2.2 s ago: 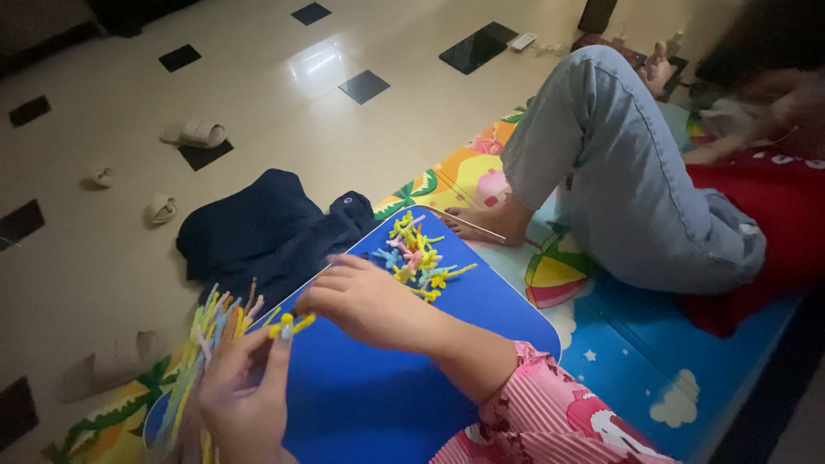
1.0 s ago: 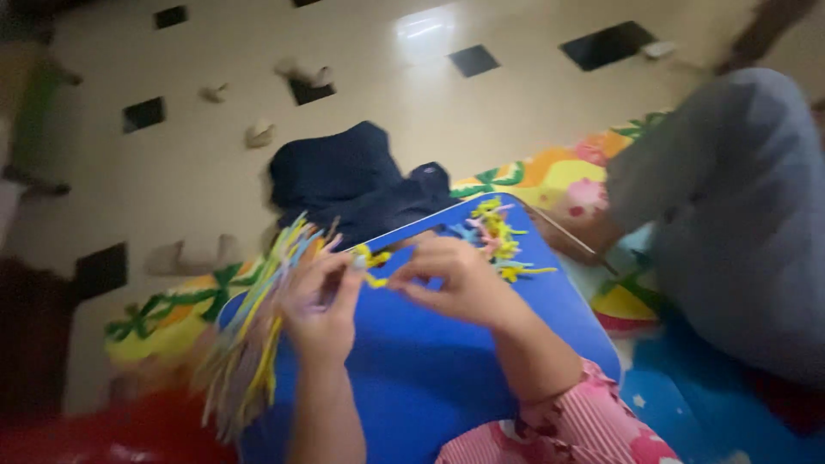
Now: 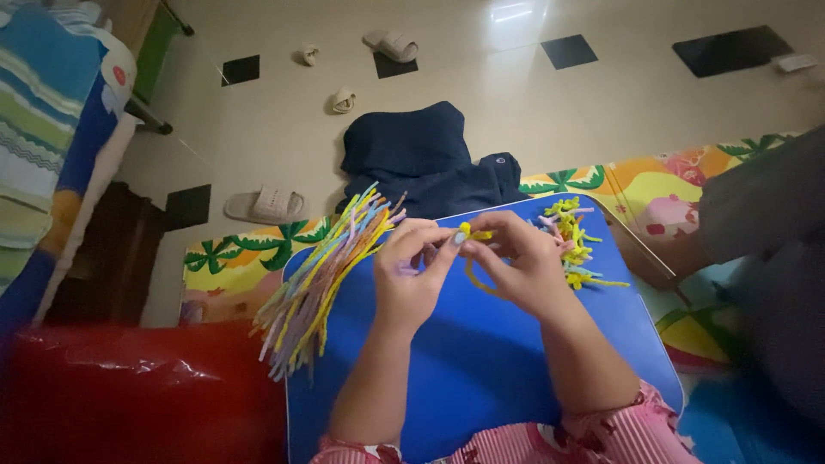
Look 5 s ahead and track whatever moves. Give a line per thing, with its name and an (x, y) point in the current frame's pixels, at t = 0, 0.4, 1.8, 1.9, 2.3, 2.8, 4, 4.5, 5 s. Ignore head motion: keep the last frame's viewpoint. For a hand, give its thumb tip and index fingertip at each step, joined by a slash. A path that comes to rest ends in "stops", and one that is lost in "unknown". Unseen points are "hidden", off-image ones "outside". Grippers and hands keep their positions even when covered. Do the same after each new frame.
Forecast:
yellow pipe cleaner: (472, 236) (471, 237) (463, 237) (461, 241) (448, 233) (447, 289) (566, 268) (596, 281) (601, 293)
left hand: (461, 237)/(458, 236) (460, 237)/(457, 241) (447, 239)/(443, 244) (444, 230)/(441, 237) (434, 230)/(440, 234) (453, 238)/(458, 247) (529, 292)/(526, 282) (544, 323)/(546, 320) (545, 352)/(539, 327)
right hand: (465, 248)/(468, 221) (470, 239)/(464, 228) (481, 229)/(479, 225) (475, 262)/(476, 255) (461, 252)/(456, 244) (474, 247)/(468, 237) (719, 209)/(685, 206) (781, 212)/(757, 204) (806, 246)/(790, 224)

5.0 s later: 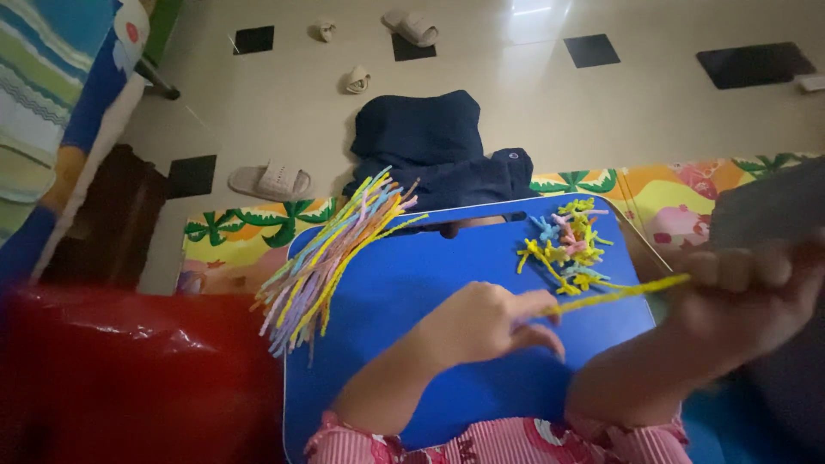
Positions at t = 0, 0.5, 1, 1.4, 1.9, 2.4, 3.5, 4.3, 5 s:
yellow pipe cleaner: (619, 294) (515, 265) (338, 215) (342, 221) hidden hidden hidden hidden hidden
yellow pipe cleaner: hidden hidden hidden hidden (582, 208) (581, 208) (520, 220) (483, 229) (489, 226)
left hand: (559, 349)/(552, 323) (483, 273)/(482, 267) (329, 224)/(327, 226) (339, 243)/(332, 232) (390, 219)/(381, 201) (435, 244)/(429, 229) (493, 238)/(499, 216) (483, 221)/(479, 209) (478, 233)/(483, 228)
right hand: outside/(821, 238) (629, 228)/(600, 240) (576, 213)/(568, 195) (578, 197)/(581, 175) (573, 210)/(570, 202) (577, 213)/(567, 200) (527, 217)/(543, 191) (496, 223)/(475, 225) (484, 241)/(493, 236)

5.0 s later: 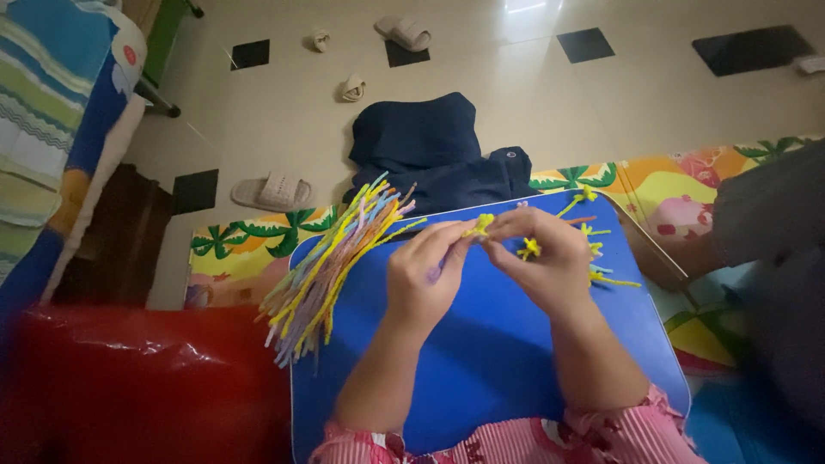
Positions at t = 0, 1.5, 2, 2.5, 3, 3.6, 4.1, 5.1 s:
yellow pipe cleaner: (481, 227) (475, 240) (459, 239) (474, 225) (466, 232) (470, 241) (480, 263) (490, 231)
left hand: (470, 234)/(474, 229) (463, 238)/(467, 237) (443, 232)/(448, 240) (467, 232)/(465, 230) (464, 232)/(456, 238) (472, 247)/(463, 252) (484, 268)/(473, 271) (482, 243)/(479, 240)
right hand: (478, 242)/(486, 236) (492, 236)/(501, 237) (501, 240)/(490, 237) (489, 232)/(484, 227) (485, 239)/(488, 241) (490, 226)/(492, 228) (491, 226)/(485, 233) (521, 211)/(506, 200)

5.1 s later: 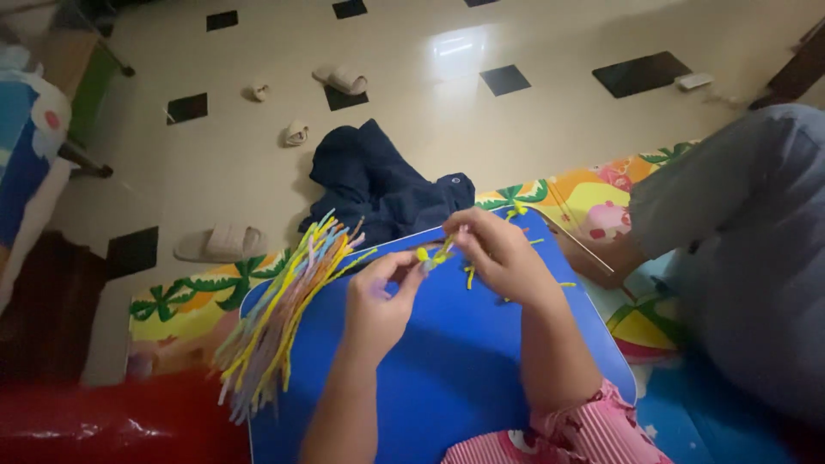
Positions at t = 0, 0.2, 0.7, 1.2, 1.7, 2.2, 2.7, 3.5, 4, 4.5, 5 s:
yellow pipe cleaner: (434, 256) (428, 255) (442, 272) (442, 272) (415, 280) (438, 265) (435, 249) (432, 306) (441, 272) (439, 245) (479, 268)
left hand: (428, 268)/(425, 266) (423, 261)/(424, 261) (430, 276)/(437, 272) (431, 284)/(434, 272) (409, 282)/(409, 270) (423, 266)/(423, 270) (415, 256)/(418, 257) (425, 295)/(427, 295) (434, 274)/(434, 288) (424, 262)/(440, 283) (466, 275)/(476, 300)
right hand: (461, 235)/(446, 226) (443, 253)/(439, 255) (443, 279)/(448, 267) (449, 279)/(449, 269) (433, 305)/(435, 300) (438, 242)/(435, 243) (444, 254)/(442, 259) (445, 267)/(437, 253) (437, 293)/(435, 274) (501, 221)/(464, 206) (537, 215)/(517, 221)

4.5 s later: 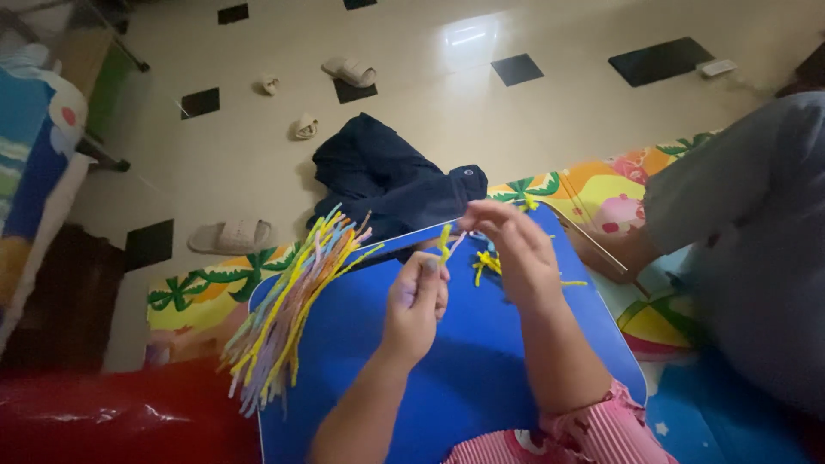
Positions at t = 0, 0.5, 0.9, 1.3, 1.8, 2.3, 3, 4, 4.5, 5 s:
yellow pipe cleaner: (445, 245) (490, 266) (511, 275) (500, 262) (505, 275) (494, 286) (285, 263) (307, 294) (297, 313) (297, 313)
yellow pipe cleaner: (528, 204) (528, 204) (528, 204) (528, 204) (528, 204) (528, 204) (527, 210) (546, 213) (448, 264) (448, 281)
left hand: (429, 262)/(446, 283) (472, 275)/(483, 300) (493, 296)/(491, 316) (468, 267)/(447, 306) (491, 293)/(456, 311) (501, 306)/(447, 265) (280, 308)/(275, 304) (308, 301)/(298, 270) (424, 284)/(428, 262) (443, 288)/(443, 275)
right hand: (506, 220)/(469, 204) (544, 213)/(523, 219) (570, 199)/(553, 208) (611, 196)/(587, 208) (645, 207)/(623, 208) (649, 214)/(625, 211) (530, 210)/(529, 196) (557, 220)/(545, 206) (448, 268)/(448, 263) (452, 285)/(452, 286)

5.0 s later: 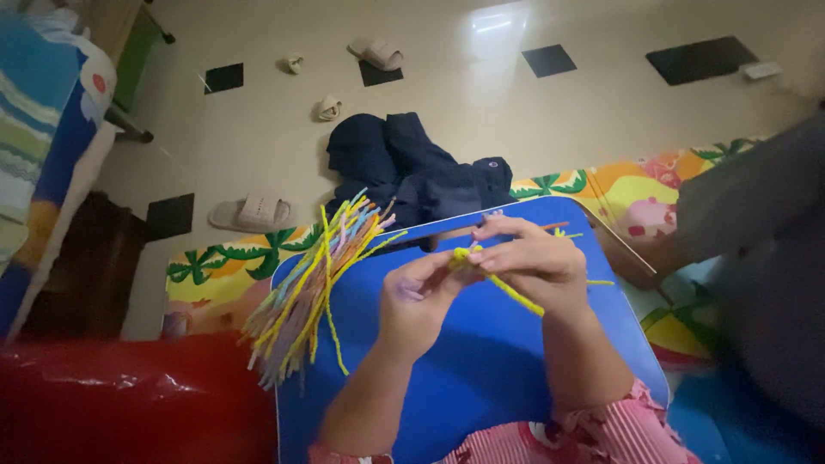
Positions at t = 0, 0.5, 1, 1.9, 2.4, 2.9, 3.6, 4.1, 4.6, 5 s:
yellow pipe cleaner: (480, 264) (466, 257) (465, 266) (465, 251) (451, 262) (454, 253) (455, 264) (452, 264) (440, 259) (451, 259)
left hand: (474, 272)/(474, 258) (461, 262)/(465, 254) (464, 273)/(466, 266) (460, 256)/(460, 253) (443, 256)/(437, 257) (448, 252)/(444, 253) (463, 272)/(458, 261) (448, 265)/(449, 268) (428, 249)/(429, 254) (445, 254)/(443, 261)
right hand: (484, 268)/(484, 270) (468, 275)/(479, 266) (473, 266)/(462, 293) (471, 262)/(472, 264) (472, 258)/(471, 257) (471, 256)/(451, 239) (463, 271)/(459, 267) (463, 270)/(464, 274) (460, 281)/(452, 270) (459, 242)/(450, 240)

